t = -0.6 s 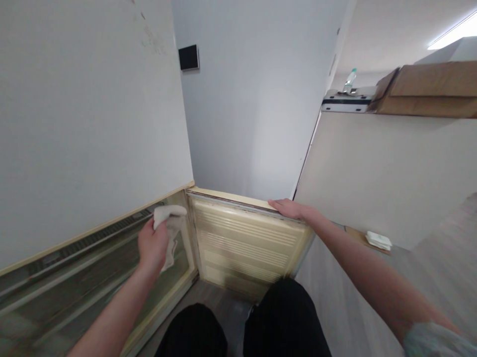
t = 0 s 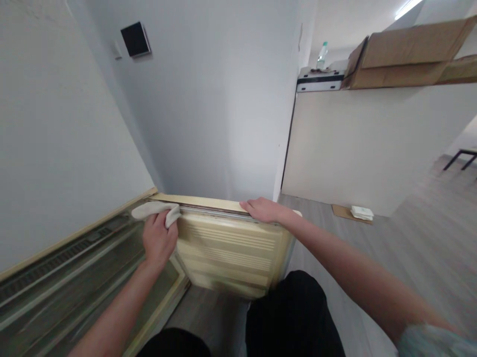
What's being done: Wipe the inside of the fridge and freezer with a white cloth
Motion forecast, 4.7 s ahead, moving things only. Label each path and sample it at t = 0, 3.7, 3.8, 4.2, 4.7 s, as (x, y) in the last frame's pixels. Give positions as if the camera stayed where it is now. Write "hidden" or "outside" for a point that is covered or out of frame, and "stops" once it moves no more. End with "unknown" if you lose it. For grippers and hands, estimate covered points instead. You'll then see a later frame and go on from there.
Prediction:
white cloth: (158, 211) hidden (193, 272) (221, 254) (154, 236)

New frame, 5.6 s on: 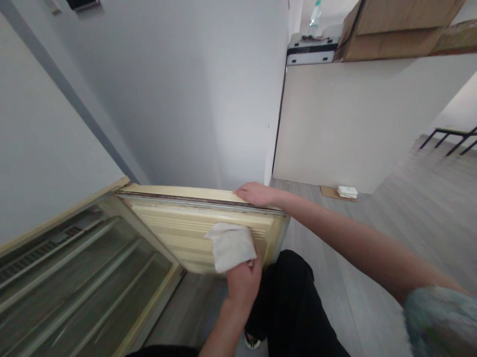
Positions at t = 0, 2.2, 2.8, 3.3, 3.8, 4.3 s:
white cloth: (232, 246) hidden (217, 256) (210, 253) (204, 251) (184, 250)

